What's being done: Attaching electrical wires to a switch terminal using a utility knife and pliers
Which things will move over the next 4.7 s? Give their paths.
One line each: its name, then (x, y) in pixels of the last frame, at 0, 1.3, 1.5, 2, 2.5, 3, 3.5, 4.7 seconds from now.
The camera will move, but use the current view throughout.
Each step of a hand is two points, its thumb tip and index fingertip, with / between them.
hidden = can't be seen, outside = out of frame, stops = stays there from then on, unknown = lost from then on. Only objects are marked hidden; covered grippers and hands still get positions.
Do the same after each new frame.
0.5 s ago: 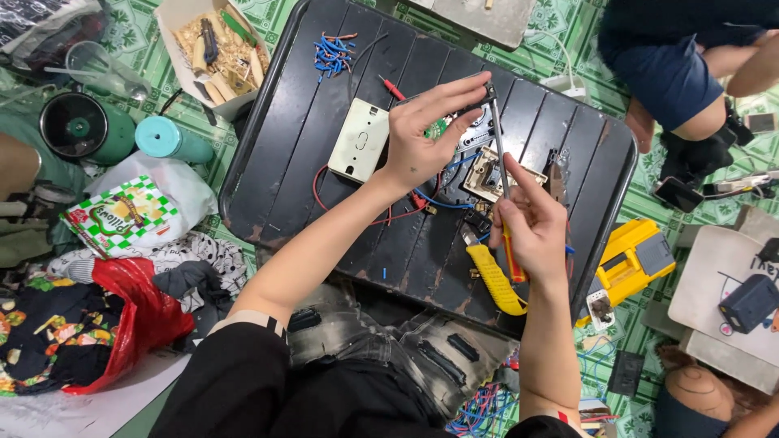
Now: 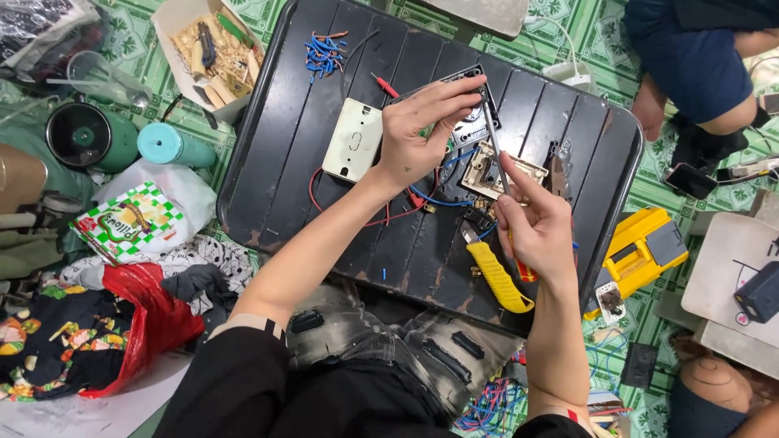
screwdriver with red and yellow handle: (505, 186) (499, 180) (500, 180) (499, 182) (497, 183) (497, 182) (491, 183) (488, 189)
right hand: (504, 197)/(501, 152) (494, 187)/(495, 150) (493, 187)/(495, 147) (496, 190)/(496, 159) (496, 190)/(494, 159) (500, 188)/(492, 157) (485, 188)/(489, 150) (486, 189)/(469, 159)

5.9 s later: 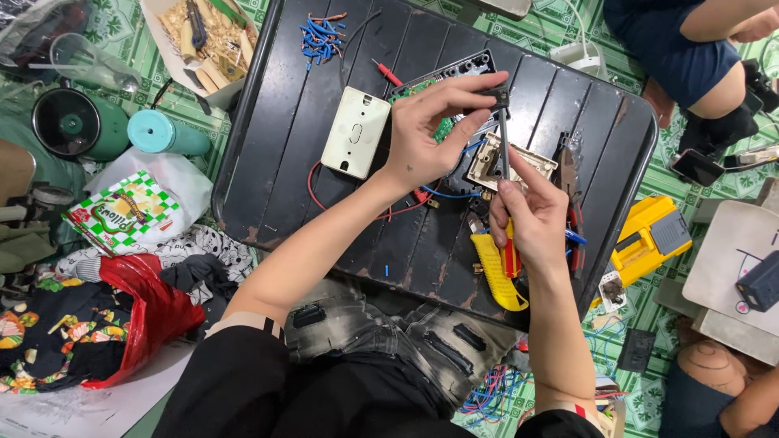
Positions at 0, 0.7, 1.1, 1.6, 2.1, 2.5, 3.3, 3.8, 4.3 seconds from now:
screwdriver with red and yellow handle: (506, 189) (507, 185) (510, 194) (514, 196) (530, 204) (527, 201) (506, 195) (514, 197) (522, 200)
small black switch module: (491, 96) (485, 98) (489, 102) (484, 99) (470, 96) (469, 97) (484, 96) (482, 103) (484, 109)
left hand: (486, 112)/(495, 103) (490, 109)/(494, 93) (491, 108)/(498, 97) (482, 98)/(490, 84) (465, 84)/(476, 83) (461, 83)/(475, 83) (485, 104)/(491, 88) (481, 106)/(491, 99) (478, 111)/(491, 105)
right hand: (501, 184)/(508, 143) (501, 184)/(506, 143) (503, 185)/(503, 146) (510, 188)/(500, 148) (526, 208)/(516, 155) (525, 204)/(517, 158) (502, 195)/(504, 138) (508, 189)/(504, 144) (515, 193)/(506, 149)

